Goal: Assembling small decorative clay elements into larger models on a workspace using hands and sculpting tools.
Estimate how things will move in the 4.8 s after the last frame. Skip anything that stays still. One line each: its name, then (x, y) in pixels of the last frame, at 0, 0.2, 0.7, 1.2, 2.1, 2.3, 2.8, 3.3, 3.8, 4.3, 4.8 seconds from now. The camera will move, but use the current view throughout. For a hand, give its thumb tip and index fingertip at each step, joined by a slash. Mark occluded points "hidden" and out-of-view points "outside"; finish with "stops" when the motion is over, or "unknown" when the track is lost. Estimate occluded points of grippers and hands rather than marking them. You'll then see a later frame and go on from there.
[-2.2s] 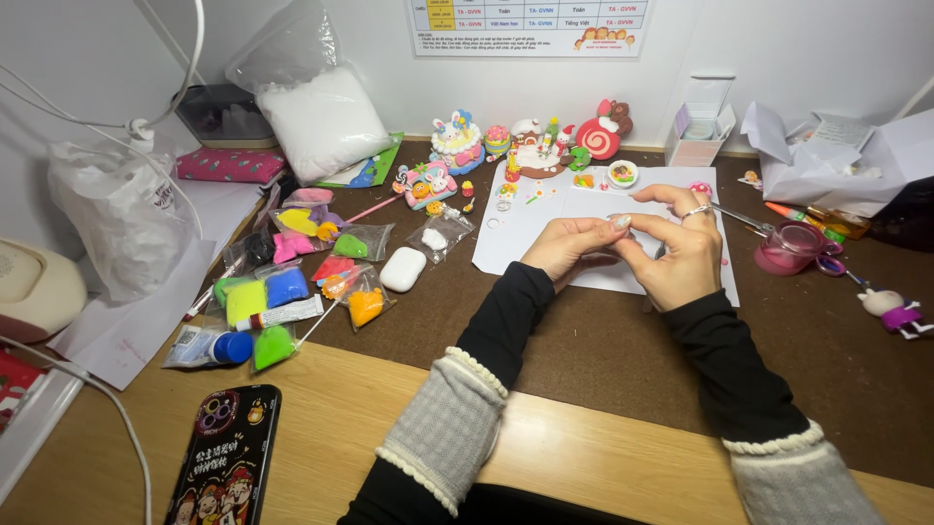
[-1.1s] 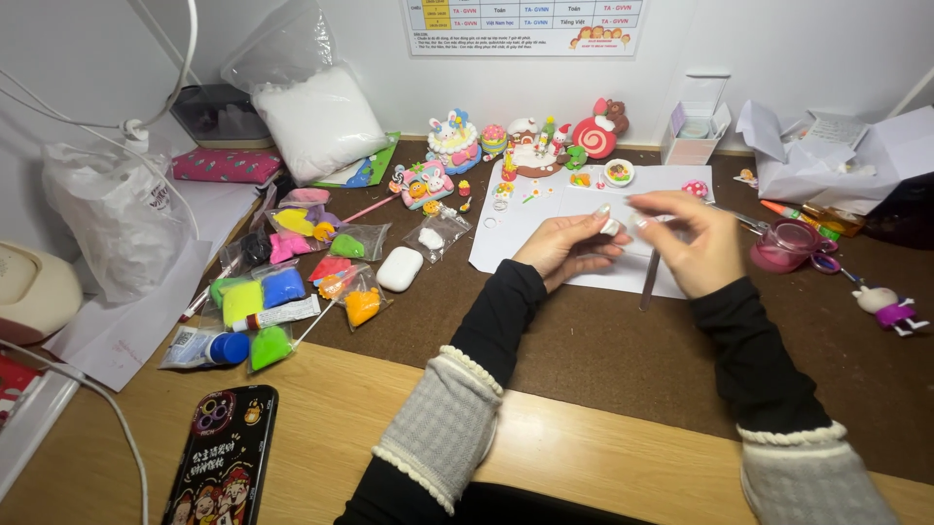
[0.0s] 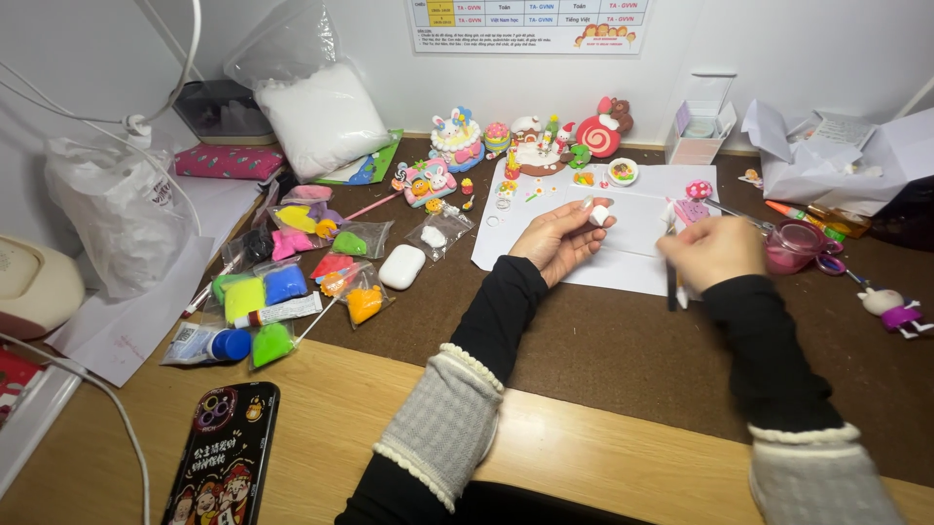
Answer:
flat metal sculpting tool: (671, 270) (673, 223) (657, 212) (651, 218) (651, 215) (651, 216) (651, 213) (667, 211) (652, 215) (649, 216) (663, 210)
left hand: (591, 206)/(606, 202) (591, 197)/(611, 215) (602, 200)/(623, 214) (593, 193)/(616, 207) (592, 194)/(615, 206) (590, 194)/(613, 206) (592, 195)/(616, 205) (580, 191)/(604, 198) (584, 193)/(606, 203) stops
right hand: (665, 246)/(675, 246) (673, 212)/(693, 201) (667, 199)/(665, 216) (653, 208)/(660, 220) (656, 205)/(670, 210) (658, 204)/(673, 209) (657, 203)/(668, 211) (677, 202)/(686, 213) (657, 202)/(672, 205) (652, 204)/(665, 207) (674, 199)/(684, 208)

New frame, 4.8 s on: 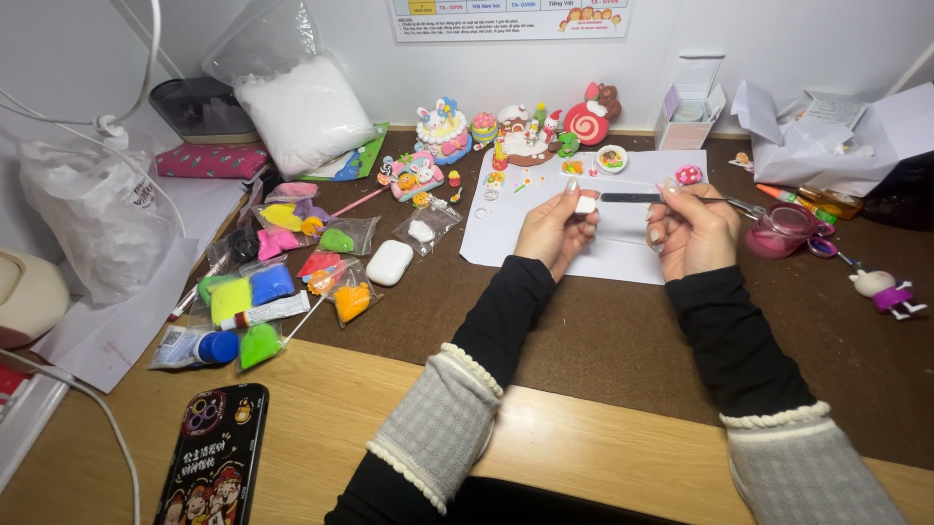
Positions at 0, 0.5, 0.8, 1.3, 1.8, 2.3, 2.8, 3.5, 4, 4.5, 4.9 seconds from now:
flat metal sculpting tool: (657, 198) (690, 184) (703, 193) (634, 250) (686, 280) stops
left hand: (576, 184)/(598, 196) (585, 222)/(591, 208) (582, 229)/(572, 195) (573, 228)/(576, 212) (575, 228)/(579, 214) (569, 236)/(571, 204) (568, 240)/(579, 212) (586, 249)/(581, 212) (577, 252)/(574, 210) (577, 257)/(578, 213) (593, 256)/(569, 225)
right hand: (668, 186)/(677, 195) (703, 174)/(711, 188) (720, 173)/(719, 189) (645, 260)/(630, 243) (611, 236)/(606, 205) (584, 227)/(586, 212) (589, 229)/(596, 206) (588, 251)/(602, 214) (589, 252)/(606, 215) (586, 255)/(599, 219) (592, 252)/(605, 196)

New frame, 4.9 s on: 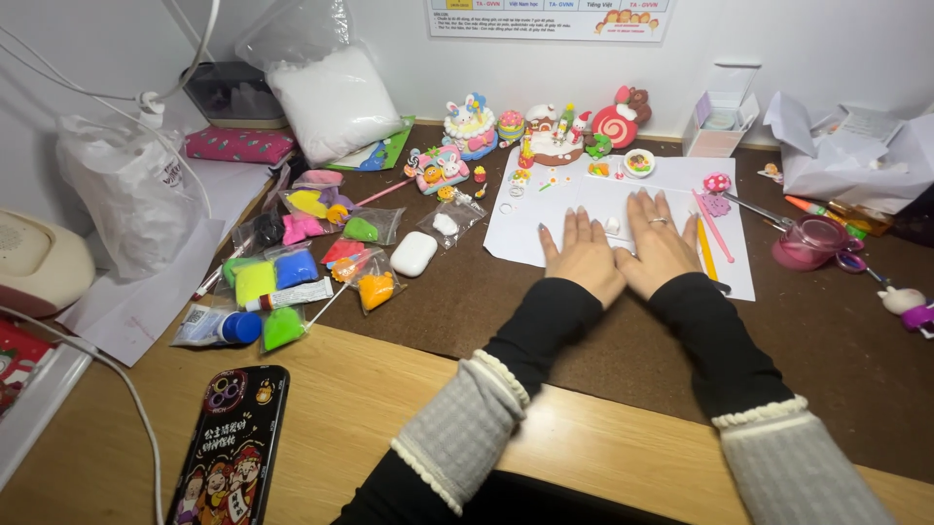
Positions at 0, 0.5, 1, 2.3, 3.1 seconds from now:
left hand: (619, 256)/(595, 224) (619, 262)/(600, 218) (614, 258)/(606, 219) (606, 211)/(598, 172) (603, 236)/(614, 185)
right hand: (616, 253)/(632, 197) (628, 253)/(627, 211) (620, 254)/(623, 215) (640, 243)/(644, 209) (623, 234)/(638, 214)

